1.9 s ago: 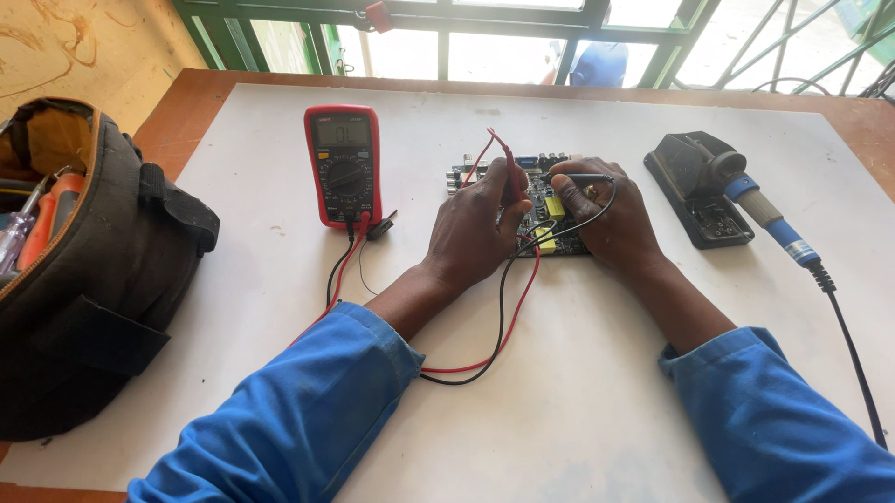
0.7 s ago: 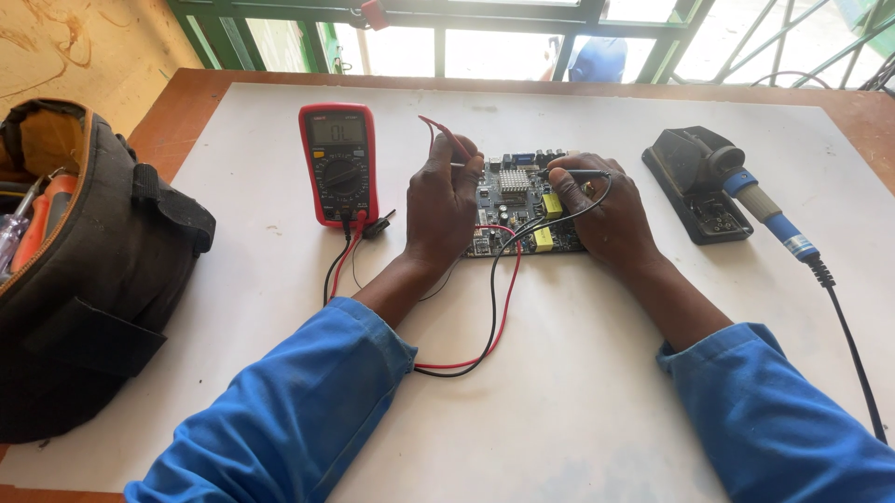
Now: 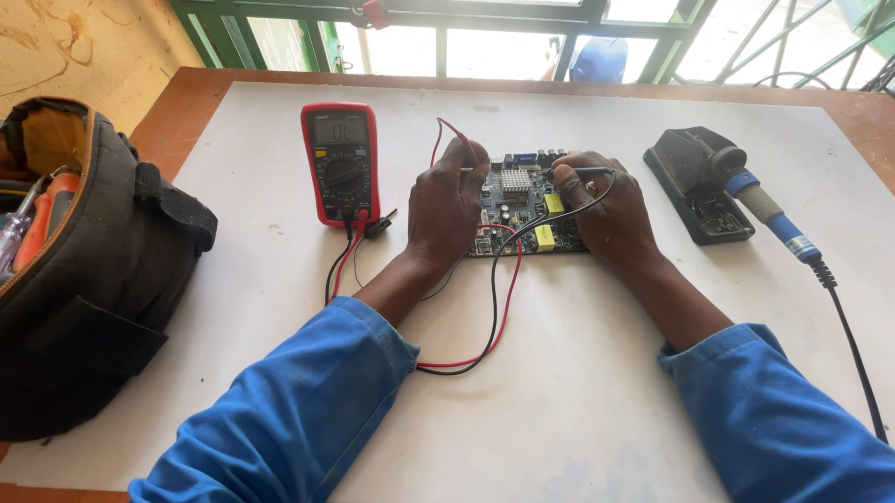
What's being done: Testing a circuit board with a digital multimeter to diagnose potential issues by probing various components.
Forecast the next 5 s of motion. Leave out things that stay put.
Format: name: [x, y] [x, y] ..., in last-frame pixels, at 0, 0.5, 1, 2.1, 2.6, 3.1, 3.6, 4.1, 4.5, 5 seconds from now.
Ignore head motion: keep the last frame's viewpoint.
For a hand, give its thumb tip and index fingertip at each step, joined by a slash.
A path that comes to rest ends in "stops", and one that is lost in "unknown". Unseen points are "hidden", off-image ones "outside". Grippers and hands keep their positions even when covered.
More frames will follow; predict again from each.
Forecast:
red test probe with lead: [467, 149] [467, 151] [469, 151] [545, 133] [545, 167] [520, 196] [520, 196] [520, 196] [520, 196] [532, 179]
black test probe with lead: [582, 172] [612, 155] [661, 129] [574, 154] [558, 162] [563, 170] [587, 146] [574, 162] [567, 171] [578, 137]
left hand: [481, 166]/[485, 162] [480, 165]/[481, 161] [478, 166]/[478, 161] [580, 185]/[552, 177] [540, 220]/[552, 208] [522, 129]/[563, 100] [575, 126]/[546, 119] [559, 121]/[548, 133] [553, 121]/[552, 118] [568, 150]/[547, 91]
right hand: [560, 157]/[554, 164] [601, 139]/[577, 160] [694, 102]/[650, 126] [552, 169]/[568, 119] [590, 161]/[575, 121] [548, 168]/[541, 167] [586, 126]/[569, 137] [563, 144]/[558, 127] [539, 170]/[535, 168] [581, 143]/[572, 129]

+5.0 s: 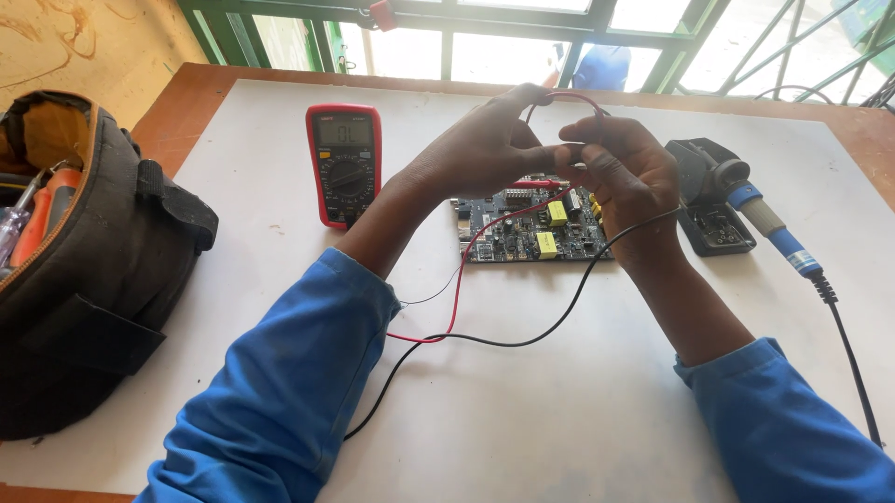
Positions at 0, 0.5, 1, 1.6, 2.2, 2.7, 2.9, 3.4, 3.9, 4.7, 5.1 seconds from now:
red test probe with lead: [536, 184] [530, 187] [554, 184] [569, 204] [586, 202] [539, 180] [539, 180] [539, 180] [539, 180] [562, 109] [596, 145]
black test probe with lead: [583, 144] [564, 146] [607, 177] [604, 172] [615, 141] [545, 182] [547, 190] [588, 135] [600, 145] [619, 150] [651, 145]
left hand: [573, 157]/[552, 97] [538, 159]/[534, 78] [556, 172]/[566, 147] [564, 216]/[558, 227] [580, 210]/[578, 229] [489, 69]/[508, 98] [457, 45]/[485, 82] [462, 92]/[386, 51] [513, 194]/[511, 187] [548, 125]/[551, 104] [593, 157]/[618, 143]
right hand: [586, 150]/[577, 136] [579, 154]/[582, 117] [605, 127]/[607, 106] [622, 118]/[641, 121] [599, 111]/[612, 125] [549, 199]/[556, 159] [542, 202]/[546, 185] [591, 141]/[582, 130] [581, 146]/[568, 156] [607, 138]/[601, 101] [630, 126]/[597, 103]

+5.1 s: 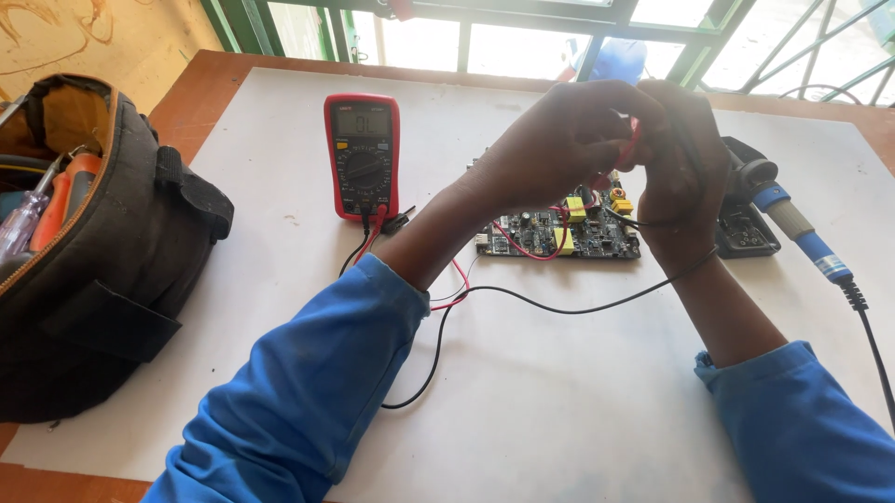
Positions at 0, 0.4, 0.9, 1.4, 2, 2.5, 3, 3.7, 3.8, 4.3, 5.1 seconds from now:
red test probe with lead: [631, 142] [554, 126] [261, 89] [289, 131] [296, 148] [296, 147] [273, 112] [517, 177] [563, 165] [547, 168] [559, 170]
black test probe with lead: [682, 144] [630, 150] [484, 155] [416, 132] [425, 145] [426, 145] [435, 143] [636, 152] [658, 154] [646, 173] [634, 155]
left hand: [622, 155]/[650, 141] [551, 116]/[591, 86] [259, 107]/[290, 83] [327, 133]/[321, 125] [341, 138]/[322, 122] [342, 143]/[327, 124] [305, 118]/[307, 103] [549, 172]/[562, 143] [591, 165]/[607, 140] [576, 162]/[574, 154] [571, 180]/[591, 171]
right hand: [661, 123]/[627, 100] [605, 135]/[588, 106] [450, 145]/[449, 120] [368, 127]/[377, 92] [375, 143]/[385, 103] [372, 133]/[386, 109] [393, 123]/[405, 109] [608, 141]/[596, 127] [635, 148]/[612, 149] [621, 163]/[609, 161] [615, 169]/[622, 165]

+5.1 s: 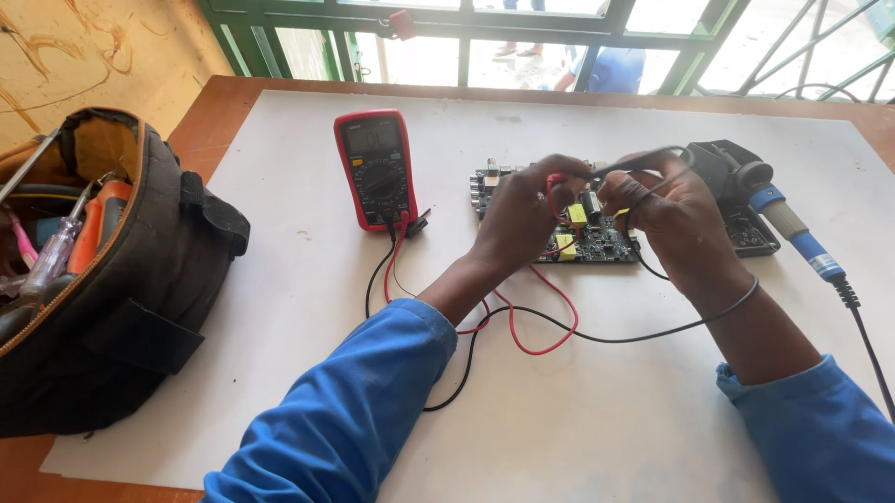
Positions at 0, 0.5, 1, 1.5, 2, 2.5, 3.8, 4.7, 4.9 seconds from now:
red test probe with lead: [558, 179] [463, 131] [564, 184] [555, 179] [575, 199] stops
black test probe with lead: [629, 162] [517, 92] [638, 155] [660, 189] [647, 184] [634, 184] [652, 187] [647, 202] [650, 201]
left hand: [570, 187]/[589, 179] [485, 117]/[495, 111] [589, 179]/[600, 169] [576, 175]/[582, 182] [598, 195]/[598, 195] [594, 199]/[601, 196] stops
right hand: [611, 176]/[619, 172] [560, 215]/[546, 212] [613, 163]/[602, 164] [646, 162]/[672, 178] [612, 197]/[615, 190] [608, 185]/[617, 175] [622, 174]/[617, 194] [612, 187]/[612, 216] [613, 187]/[614, 220]

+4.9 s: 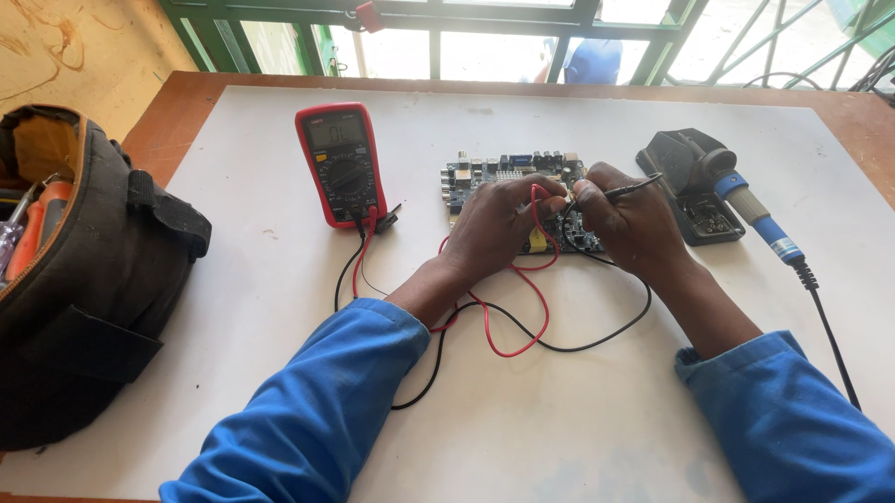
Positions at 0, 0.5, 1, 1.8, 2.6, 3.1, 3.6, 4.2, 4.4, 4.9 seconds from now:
red test probe with lead: [545, 194] [543, 193] [543, 193] [545, 191] [543, 187] [545, 193] [544, 190] [513, 160] [511, 160] [517, 169]
black test probe with lead: [618, 191] [615, 195] [610, 197] [622, 189] [629, 187] [627, 189] [629, 188] [631, 168] [627, 167] [609, 172]
left hand: [560, 193]/[567, 191] [560, 193]/[568, 190] [563, 192]/[568, 188] [562, 189]/[568, 186] [563, 188]/[567, 189] [564, 190]/[570, 189] [566, 189]/[570, 188] [523, 149]/[527, 156] [520, 148]/[524, 152] [528, 158]/[533, 163]
right hand: [582, 178]/[585, 211] [578, 181]/[583, 210] [575, 185]/[580, 205] [588, 178]/[583, 204] [599, 180]/[583, 196] [599, 184]/[582, 198] [599, 182]/[583, 198] [627, 157]/[607, 161] [599, 167]/[597, 155] [589, 165]/[573, 173]

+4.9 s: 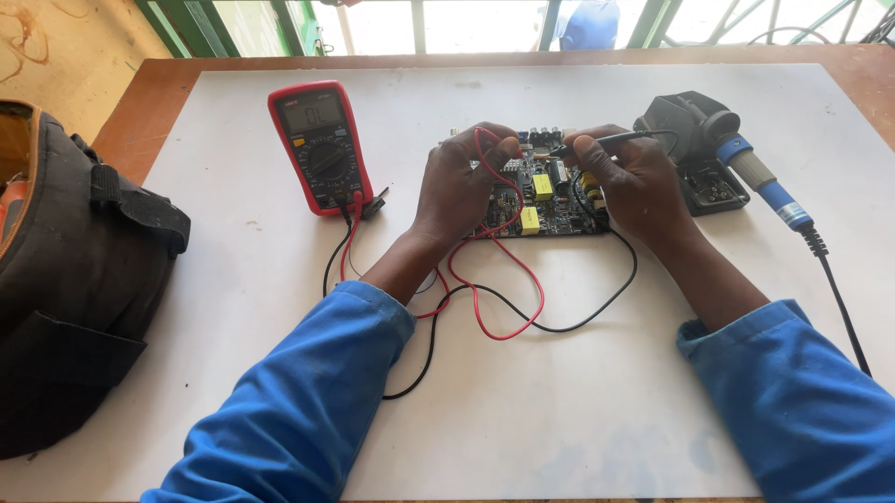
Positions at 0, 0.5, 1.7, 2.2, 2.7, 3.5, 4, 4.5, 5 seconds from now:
red test probe with lead: [503, 144] [499, 145] [481, 179] [484, 175] stops
black test probe with lead: [601, 142] [622, 132] [612, 136] [619, 133] stops
left hand: [514, 131]/[520, 137] [510, 131]/[518, 141] [500, 174]/[494, 177] [504, 178]/[499, 176] [503, 177]/[502, 175] [503, 177]/[500, 176] [506, 180]/[501, 176] stops
right hand: [579, 136]/[564, 145] [608, 117]/[593, 133] [587, 124]/[581, 140] [602, 121]/[595, 140] [610, 120]/[601, 139] [602, 126]/[604, 141] stops

